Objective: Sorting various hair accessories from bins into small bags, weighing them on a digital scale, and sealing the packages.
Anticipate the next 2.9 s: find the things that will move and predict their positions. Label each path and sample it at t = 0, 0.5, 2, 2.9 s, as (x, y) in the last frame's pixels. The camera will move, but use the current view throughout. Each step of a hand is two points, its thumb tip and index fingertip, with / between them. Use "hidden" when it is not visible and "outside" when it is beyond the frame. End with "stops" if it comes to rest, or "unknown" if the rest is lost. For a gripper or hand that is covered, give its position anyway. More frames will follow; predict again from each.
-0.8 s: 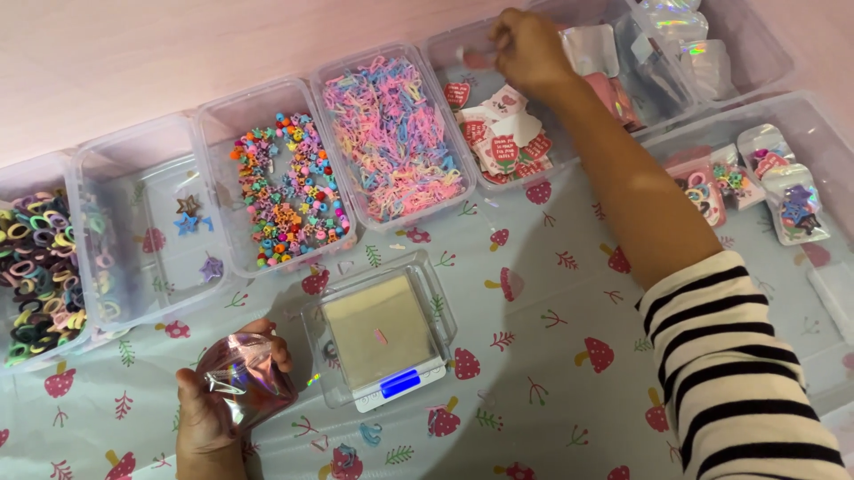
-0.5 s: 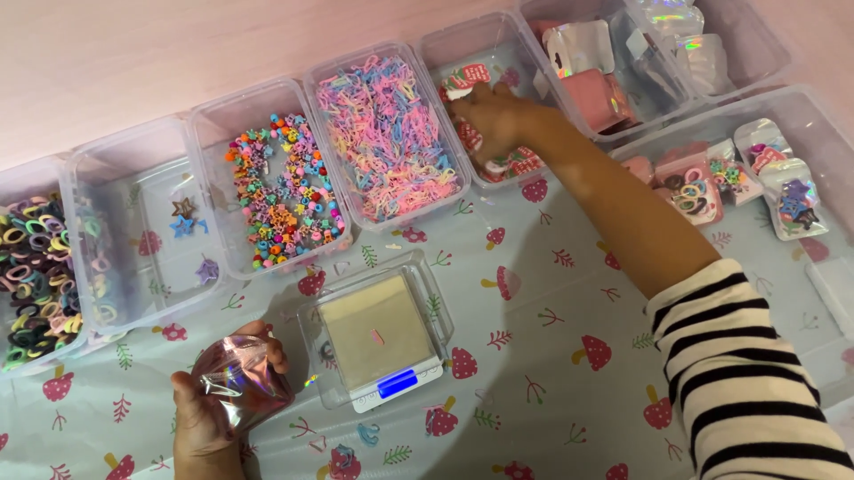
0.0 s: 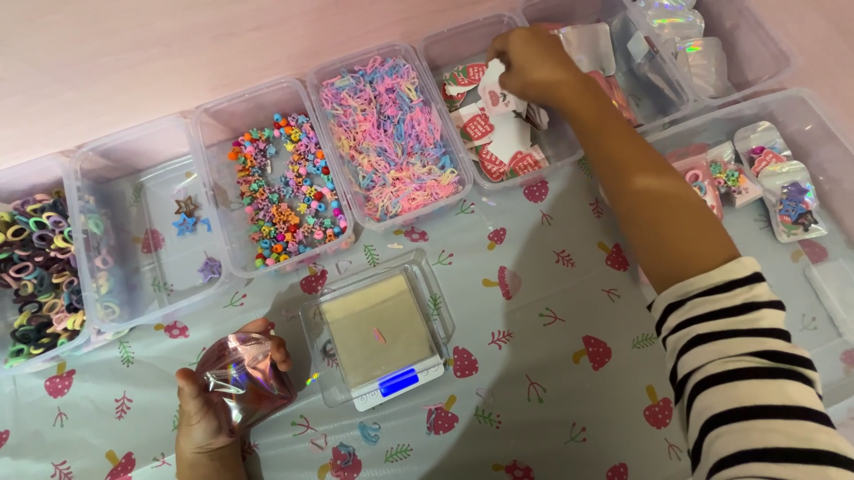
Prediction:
right hand: (511, 78)/(490, 61) (511, 78)/(511, 60) (517, 90)/(494, 64) (517, 91)/(500, 83)

